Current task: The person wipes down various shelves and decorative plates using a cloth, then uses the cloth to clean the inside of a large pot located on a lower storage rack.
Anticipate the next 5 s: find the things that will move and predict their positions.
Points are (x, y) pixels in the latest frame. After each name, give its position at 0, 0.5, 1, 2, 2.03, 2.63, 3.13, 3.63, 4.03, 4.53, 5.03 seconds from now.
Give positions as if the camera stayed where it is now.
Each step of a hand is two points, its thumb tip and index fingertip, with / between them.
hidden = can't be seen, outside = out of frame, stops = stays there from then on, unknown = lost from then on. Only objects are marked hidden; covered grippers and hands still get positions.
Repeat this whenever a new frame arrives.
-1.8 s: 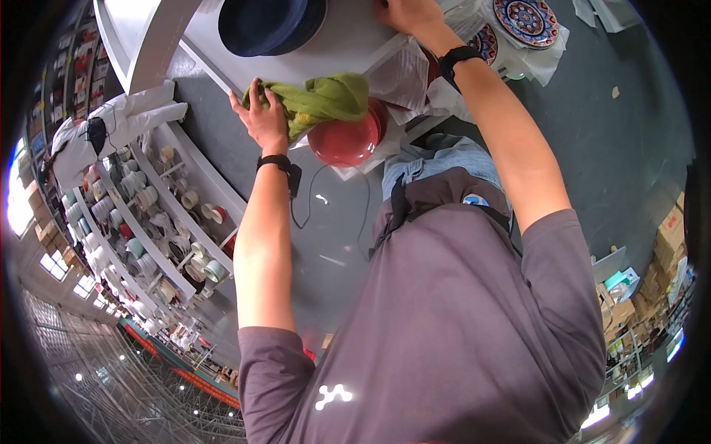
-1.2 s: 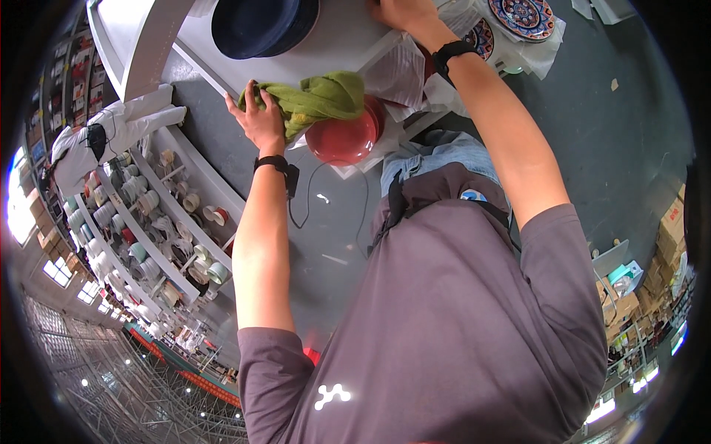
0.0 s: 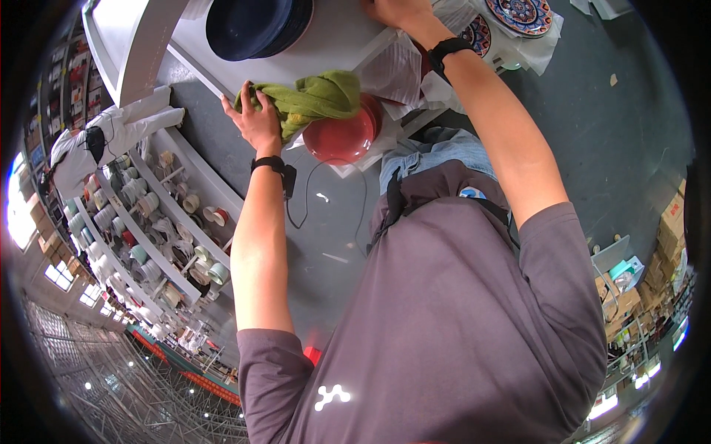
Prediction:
green cleaning cloth: (303, 100) (303, 99) (303, 100) (302, 103) (303, 103) (314, 99) (314, 100) (322, 96) (320, 93) (316, 101) (321, 140)
left hand: (260, 92)/(248, 81) (260, 91)/(248, 81) (260, 91)/(249, 81) (260, 93)/(249, 84) (261, 93)/(249, 83) (263, 87)/(251, 76) (265, 88)/(254, 79) (277, 91)/(262, 81) (271, 90)/(263, 82) (277, 113)/(271, 112) (301, 200)/(307, 194)
right hand: outside outside outside outside outside outside outside (384, 1)/(397, 3) outside/(392, 2) (372, 6)/(382, 9) (365, 7)/(373, 9)

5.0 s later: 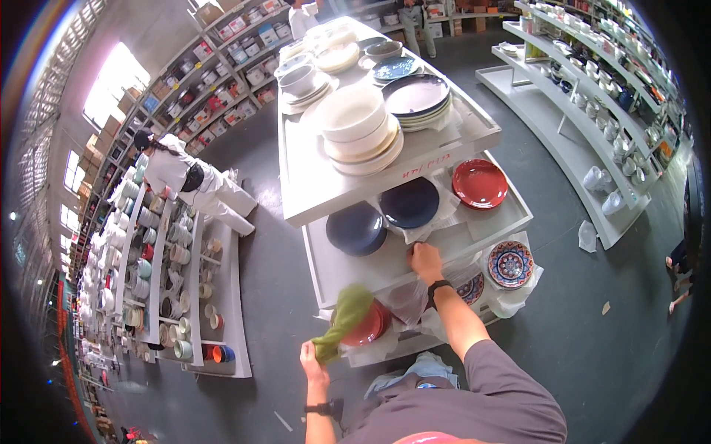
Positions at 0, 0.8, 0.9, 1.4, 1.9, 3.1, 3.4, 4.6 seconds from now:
green cleaning cloth: (345, 317) (356, 380) (353, 380) (325, 424) (324, 424) (325, 379) (341, 385) (306, 373)
left hand: (311, 343)/(316, 342) (339, 380)/(342, 378) (336, 386)/(338, 385) (316, 415)/(319, 415) (316, 424)/(316, 423) (308, 396)/(306, 390) (312, 386)/(311, 381) (278, 349)/(282, 346)
right hand: (412, 250)/(417, 253) (417, 242)/(423, 242) (420, 242)/(425, 243) (431, 339)/(433, 335) (403, 360)/(406, 363) (343, 386)/(348, 385) (353, 382)/(352, 375) (332, 378)/(334, 372)

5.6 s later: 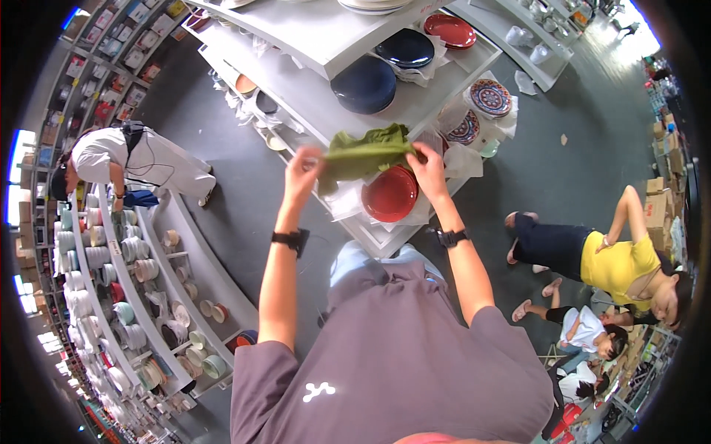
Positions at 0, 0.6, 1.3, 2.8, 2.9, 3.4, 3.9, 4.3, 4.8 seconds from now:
green cleaning cloth: (364, 157) (369, 141) (371, 144) (366, 140) (368, 140) (364, 142) (362, 144) (362, 140) (366, 138)
left hand: (326, 164)/(320, 152) (360, 186)/(364, 161) (367, 179)/(372, 163) (363, 183)/(368, 160) (362, 183)/(370, 160) (358, 197)/(364, 180) (328, 297)/(329, 294) (357, 312)/(359, 310) (347, 294)/(347, 294)
right hand: (410, 156)/(411, 146) (390, 176)/(393, 157) (387, 192)/(384, 166) (376, 181)/(378, 171) (375, 181)/(379, 172) (367, 172)/(372, 167) (359, 180)/(367, 169) (361, 176)/(368, 164) (366, 167)/(374, 155)

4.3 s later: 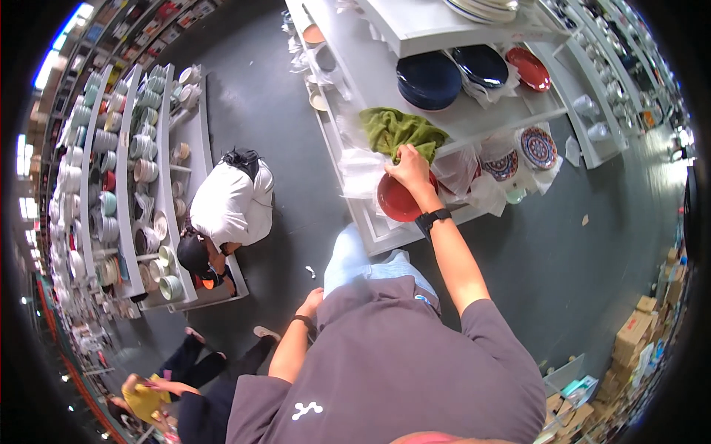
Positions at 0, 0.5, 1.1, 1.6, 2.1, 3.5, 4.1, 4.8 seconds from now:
green cleaning cloth: (401, 132) (406, 132) (399, 133) (417, 140) (425, 145) (425, 162) (406, 105) (364, 56)
left hand: (327, 294)/(329, 293) (325, 274)/(325, 273) (317, 295)/(316, 296) (300, 259)/(301, 257) (270, 229)/(274, 229) (264, 169)/(266, 173) (257, 162)/(260, 166) (241, 145)/(243, 148)
right hand: (386, 165)/(397, 157) (394, 160)/(406, 151) (391, 172)/(404, 159) (407, 179)/(418, 162) (424, 184)/(432, 167) (424, 172)/(429, 174) (406, 109)/(408, 111) (360, 58)/(363, 60)

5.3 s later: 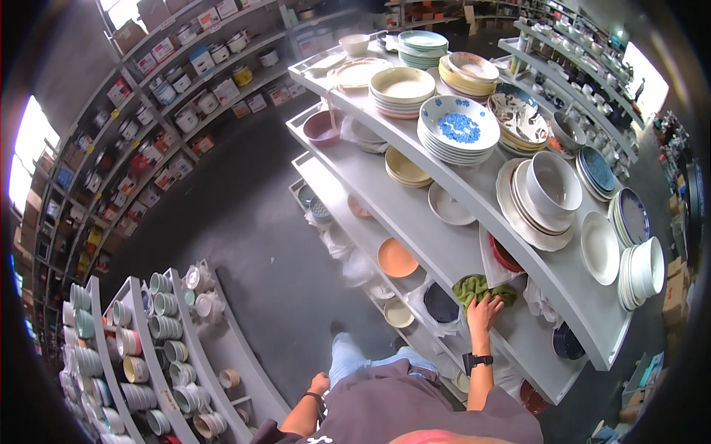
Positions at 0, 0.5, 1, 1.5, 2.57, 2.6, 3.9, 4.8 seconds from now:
green cleaning cloth: (481, 291) (478, 267) (474, 260) (461, 262) (407, 210) (406, 208) (392, 194) (434, 223)
left hand: (326, 379)/(328, 377) (310, 353)/(313, 353) (294, 350)/(296, 351) (268, 314)/(270, 317) (282, 215)/(283, 217) (280, 214)/(282, 216) (318, 193)/(323, 199) (369, 177)/(363, 176)
right hand: (477, 297)/(489, 295) (471, 276)/(478, 276) (462, 263)/(469, 266) (451, 264)/(460, 265) (398, 212)/(406, 212) (395, 212)/(403, 212) (385, 203)/(392, 203) (434, 227)/(432, 235)

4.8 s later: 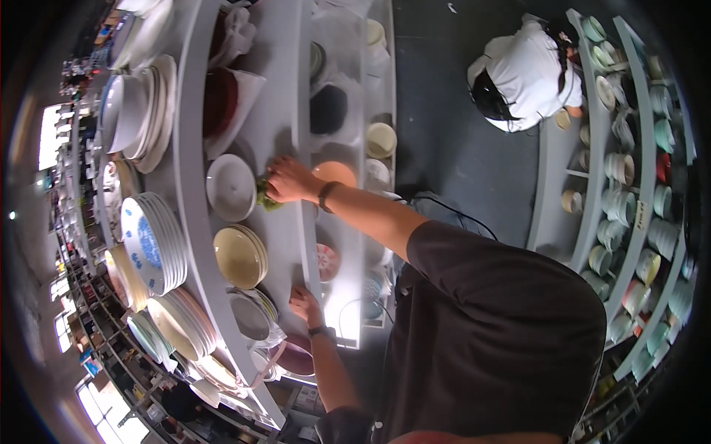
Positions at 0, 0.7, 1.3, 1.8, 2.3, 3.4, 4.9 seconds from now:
green cleaning cloth: (268, 193) (265, 195) (263, 193) (275, 199) hidden (291, 184) hidden
left hand: (296, 286)/(302, 291) (295, 288)/(300, 293) (294, 290)/(300, 295) (288, 285)/(292, 286) (288, 278)/(288, 279) (303, 279)/(306, 281) (301, 279)/(303, 281)
right hand: (270, 189)/(280, 183) (270, 188)/(280, 184) (271, 184)/(280, 179) (262, 183)/(265, 173) unknown

